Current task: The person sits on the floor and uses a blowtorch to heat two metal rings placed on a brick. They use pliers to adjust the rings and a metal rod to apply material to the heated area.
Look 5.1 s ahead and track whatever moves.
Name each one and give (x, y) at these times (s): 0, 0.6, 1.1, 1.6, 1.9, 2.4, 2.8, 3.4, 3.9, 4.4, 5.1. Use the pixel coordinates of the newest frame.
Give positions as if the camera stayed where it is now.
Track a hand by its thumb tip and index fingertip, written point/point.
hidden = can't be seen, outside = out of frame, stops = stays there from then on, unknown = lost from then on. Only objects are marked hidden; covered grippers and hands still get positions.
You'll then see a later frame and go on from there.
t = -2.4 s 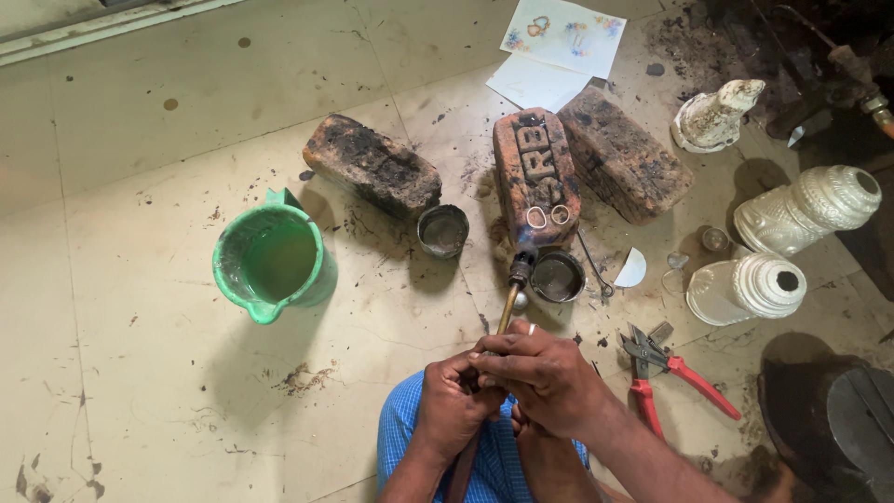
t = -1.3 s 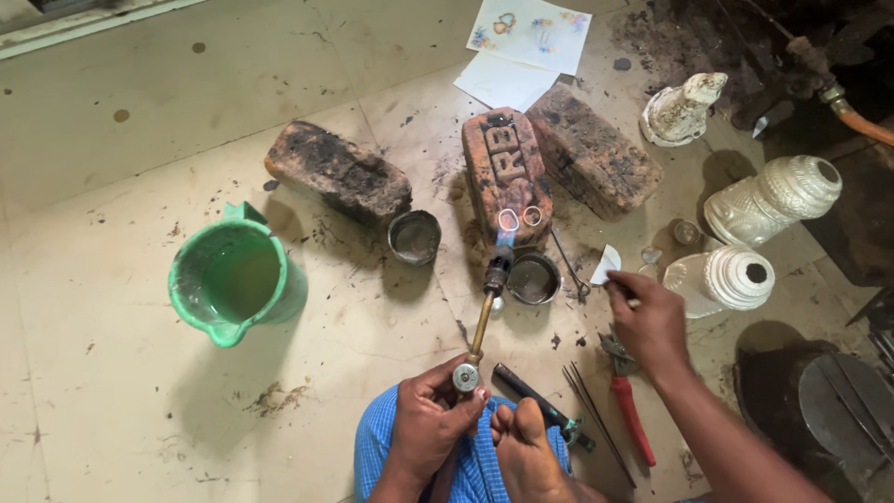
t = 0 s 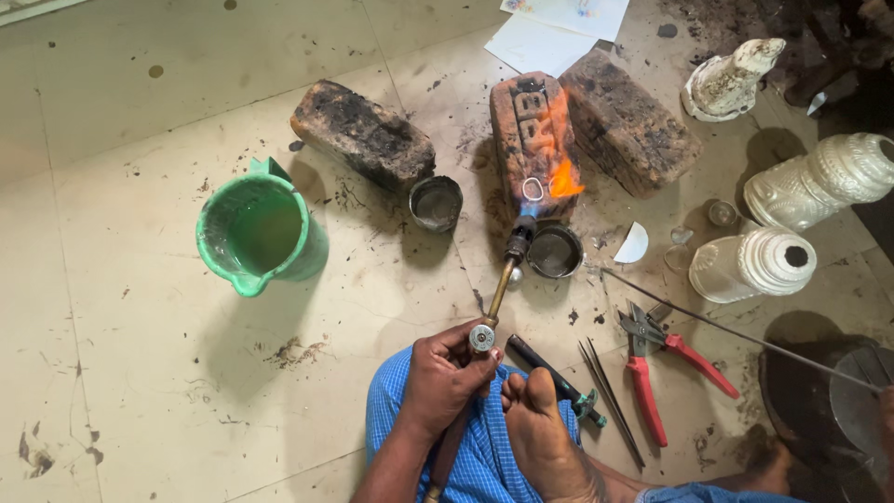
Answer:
long metal rod with hooked end: (747, 338) (741, 259) (722, 266) (661, 287) (534, 338) (489, 310) (624, 322) (641, 311) stops
right hand: (553, 377)/(512, 391) (552, 375)/(513, 385) (551, 376)/(502, 383) (569, 364)/(531, 362) (512, 380)/(515, 334) (490, 364)/(473, 323) (618, 322)/(608, 292) (644, 316)/(635, 293) (641, 309)/(631, 292) (636, 309)/(626, 290) (633, 307)/(625, 289)

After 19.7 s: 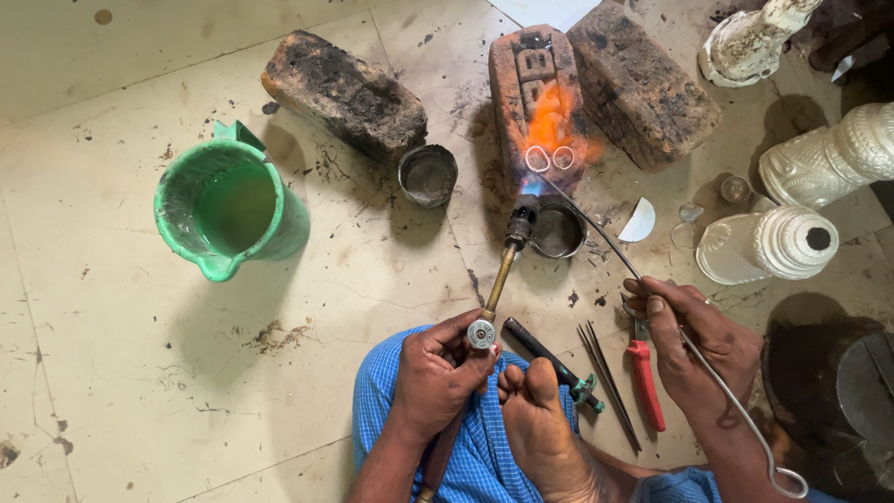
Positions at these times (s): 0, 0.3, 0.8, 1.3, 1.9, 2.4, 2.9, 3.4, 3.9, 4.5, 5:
brass gas blowtorch: (499, 285) (499, 284) (498, 284) (497, 288) (498, 289) (498, 289) (488, 285) (494, 288) (487, 283) (469, 281) (475, 284)
long metal rod with hooked end: (670, 317) (670, 318) (668, 318) (668, 316) (666, 315) (666, 315) (666, 315) (664, 315) (666, 314) (661, 392) (670, 422)
left hand: (495, 351)/(489, 314) (495, 352)/(490, 314) (494, 352)/(489, 313) (493, 353)/(488, 313) (491, 354)/(487, 314) (491, 355)/(487, 315) (481, 357)/(479, 314) (490, 354)/(485, 314) (481, 353)/(478, 312) (467, 357)/(468, 309) (473, 356)/(475, 313)
right hand: (656, 298)/(644, 279) (656, 298)/(644, 279) (655, 298)/(644, 279) (654, 298)/(643, 278) (653, 298)/(643, 277) (652, 296)/(642, 277) (654, 296)/(642, 277) (651, 298)/(641, 276) (654, 297)/(643, 274) (669, 409)/(666, 378) (658, 449)/(658, 410)

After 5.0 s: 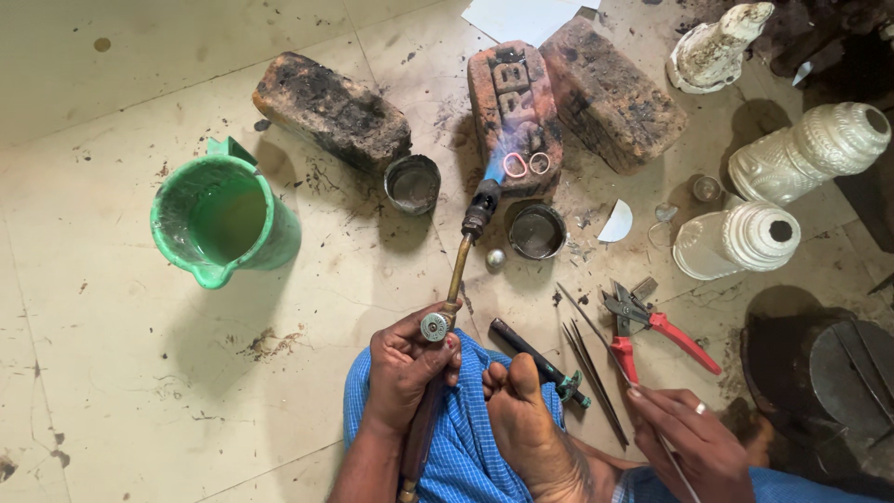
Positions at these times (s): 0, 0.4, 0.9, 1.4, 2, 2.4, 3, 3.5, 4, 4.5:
brass gas blowtorch: (457, 277) (459, 276) (460, 282) (464, 271) (448, 280) (458, 280) (469, 295) (448, 307) (451, 300) (441, 294)
long metal rod with hooked end: (643, 398) (625, 405) (623, 401) (615, 408) (612, 405) (606, 388) stops
metal tweezers: (595, 383) (595, 383) (595, 383) (595, 383) (595, 383) (595, 383) (644, 359) (620, 297) (619, 295) (610, 330)
left hand: (456, 343)/(458, 305) (454, 346)/(456, 305) (451, 342)/(453, 304) (458, 340)/(461, 307) (442, 350)/(452, 309) (451, 349)/(459, 306) (452, 376)/(456, 327) (441, 381)/(445, 339) (449, 375)/(451, 331) (451, 360)/(448, 338)
right hand: (636, 428)/(634, 389) (634, 434)/(631, 401) (630, 442)/(623, 408) (615, 446)/(603, 410) (633, 465)/(595, 426) (633, 409)/(630, 380) (646, 372)/(649, 360) (631, 314)/(633, 297) (630, 315)/(632, 298) (623, 343)/(613, 330)

